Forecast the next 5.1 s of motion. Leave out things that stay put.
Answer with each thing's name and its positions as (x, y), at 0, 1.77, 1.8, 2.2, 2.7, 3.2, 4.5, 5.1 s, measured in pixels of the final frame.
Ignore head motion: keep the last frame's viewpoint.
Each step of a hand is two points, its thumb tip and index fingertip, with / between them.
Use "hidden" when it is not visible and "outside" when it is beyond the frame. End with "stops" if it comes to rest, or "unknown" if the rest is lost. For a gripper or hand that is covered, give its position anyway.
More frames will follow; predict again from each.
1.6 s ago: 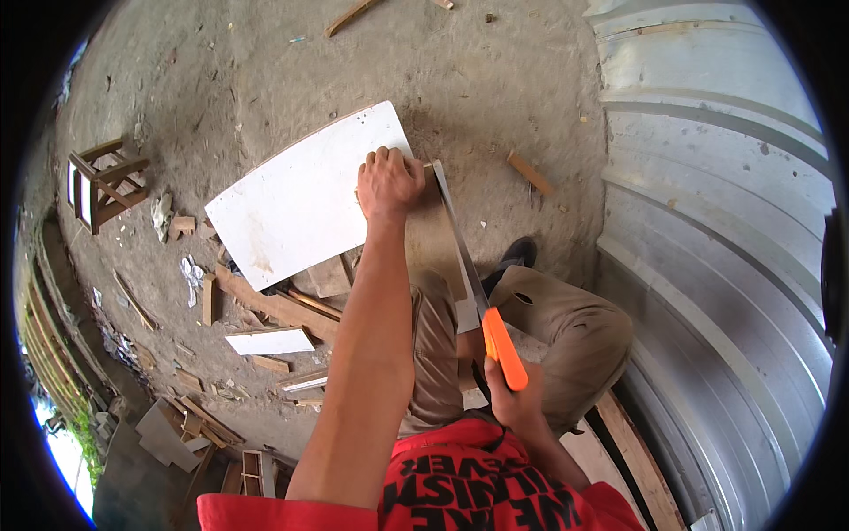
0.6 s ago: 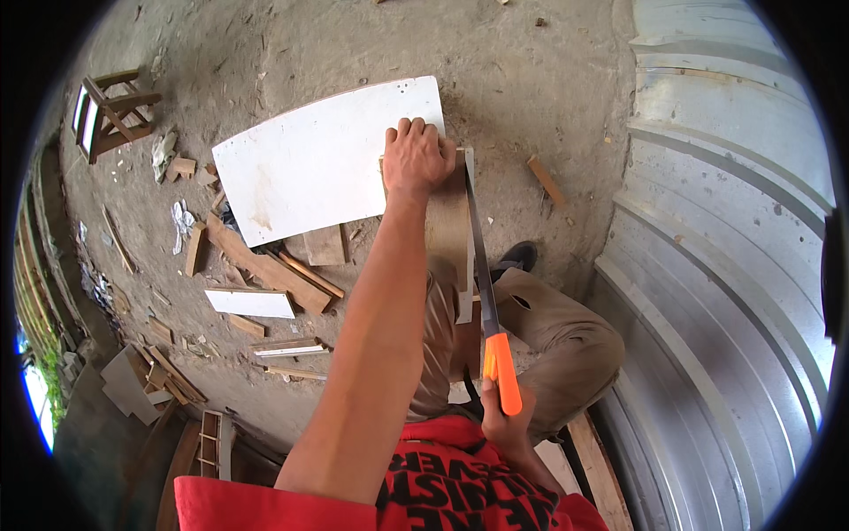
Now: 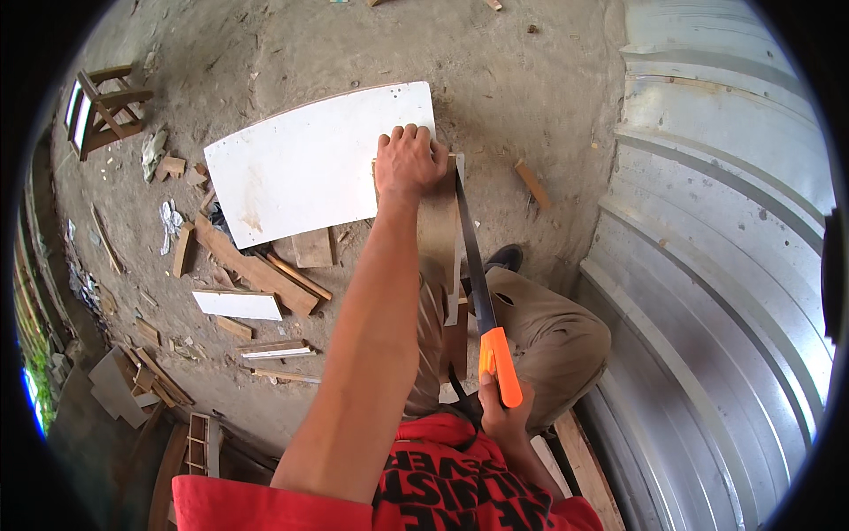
hand saw with orange handle: (486, 316) (480, 327) (479, 324) (470, 245) (466, 166) (470, 168) (460, 190) (473, 215)
left hand: (432, 145)/(421, 147) (428, 145)/(418, 147) (428, 145)/(417, 147) (432, 144)/(420, 144) (431, 146)/(420, 148) (434, 143)/(421, 143) (423, 136)/(412, 138) (398, 139)/(390, 133)
right hand: (481, 362)/(483, 376) (475, 371)/(475, 384) (475, 368)/(476, 381) (465, 283)/(468, 299) (456, 212)/(460, 232) (460, 209)/(465, 232) (452, 228)/(455, 244) (466, 245)/(465, 259)

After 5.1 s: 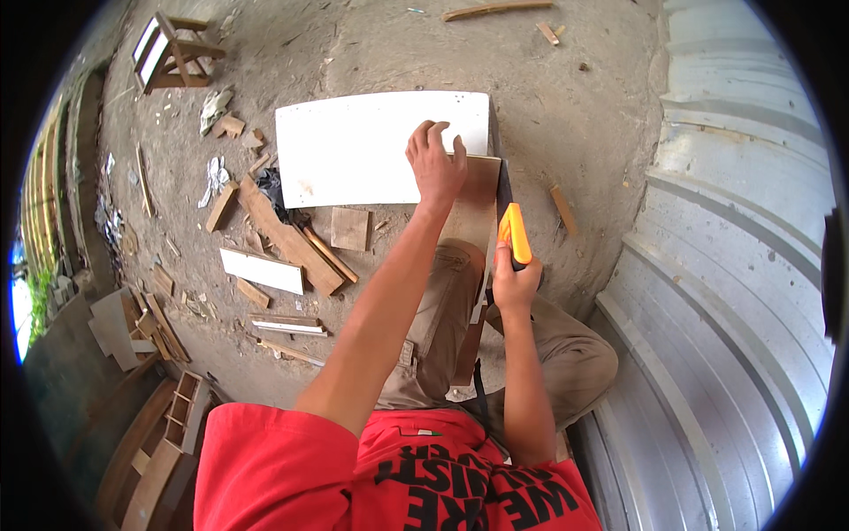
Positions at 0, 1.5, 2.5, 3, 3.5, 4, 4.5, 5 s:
hand saw with orange handle: (511, 216) (509, 210) (516, 237) (505, 186) (507, 185) (505, 211) (513, 243) (510, 283)
left hand: (456, 139)/(450, 133) (444, 138)/(405, 130) (434, 163)/(402, 143) (434, 157)/(402, 137) (432, 157)/(402, 138) (432, 156)/(402, 137) (432, 159)/(401, 140) (431, 163)/(399, 145)
right hand: (500, 241)/(497, 256) (501, 237)/(498, 259) (505, 284)/(500, 298) (497, 220)/(495, 239) (496, 217)/(494, 239) (491, 257)/(492, 274) (505, 281)/(499, 303) (499, 324)/(495, 341)

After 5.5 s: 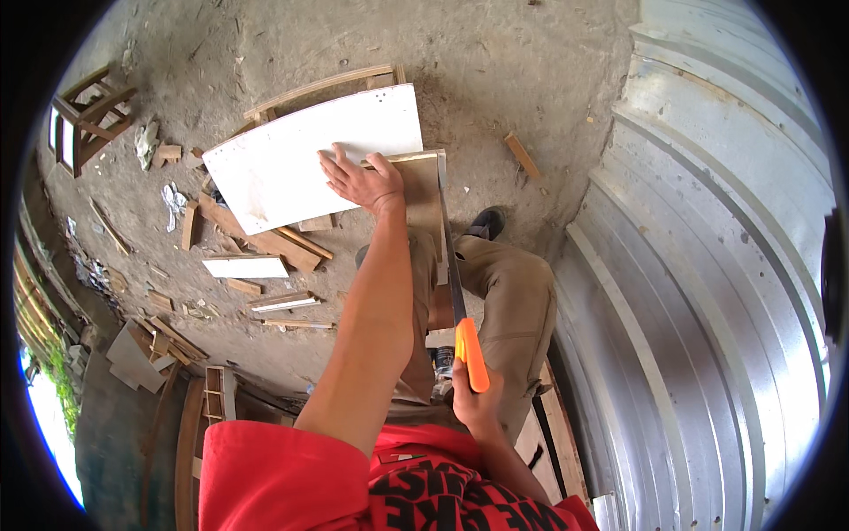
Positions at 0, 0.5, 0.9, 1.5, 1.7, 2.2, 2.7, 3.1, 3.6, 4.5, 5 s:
hand saw with orange handle: (460, 312) (465, 290) (460, 307) (454, 206) (454, 235) (446, 181) (451, 189) (458, 250) (457, 286) (443, 250) (437, 189)
left hand: (373, 154)/(337, 142) (372, 155)/(337, 143) (372, 156)/(335, 142) (375, 147)/(340, 133) (371, 150)/(338, 138) (380, 142)/(366, 128) (425, 120)/(413, 123) (425, 119)/(413, 118) (422, 122)/(409, 120) (416, 124)/(401, 121) (412, 120)/(397, 120)
right hand: (455, 341)/(452, 348) (459, 320)/(455, 329) (454, 337)/(452, 345) (445, 240)/(447, 255) (446, 274)/(447, 287) (436, 200)/(438, 212) (438, 219)/(442, 230) (449, 280)/(450, 287) (449, 314)/(447, 322) (432, 294)/(433, 295) (416, 241)/(422, 235)

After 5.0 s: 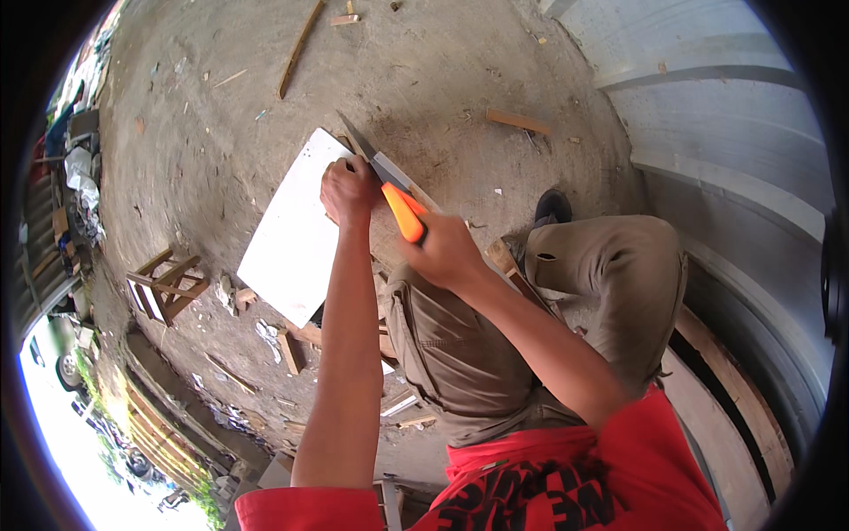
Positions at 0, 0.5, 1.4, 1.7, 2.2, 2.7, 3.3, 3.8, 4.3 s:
hand saw with orange handle: (391, 192) (393, 187) (465, 256) (409, 185) (393, 162) (393, 166) (418, 186) (426, 204) (458, 239)
left hand: (351, 161)/(351, 172) (356, 158)/(355, 169) (363, 162)/(364, 171) (362, 158)/(367, 168) (364, 154)/(369, 163) (361, 155)/(368, 162) (357, 156)/(362, 166) stops
right hand: (409, 254)/(422, 248) (410, 227)/(425, 232) (476, 294)/(493, 309) (430, 229)/(451, 241) (413, 199)/(433, 212) (412, 198)/(434, 216) (439, 230)/(460, 245) (450, 252)/(469, 264) (472, 285)/(490, 300)

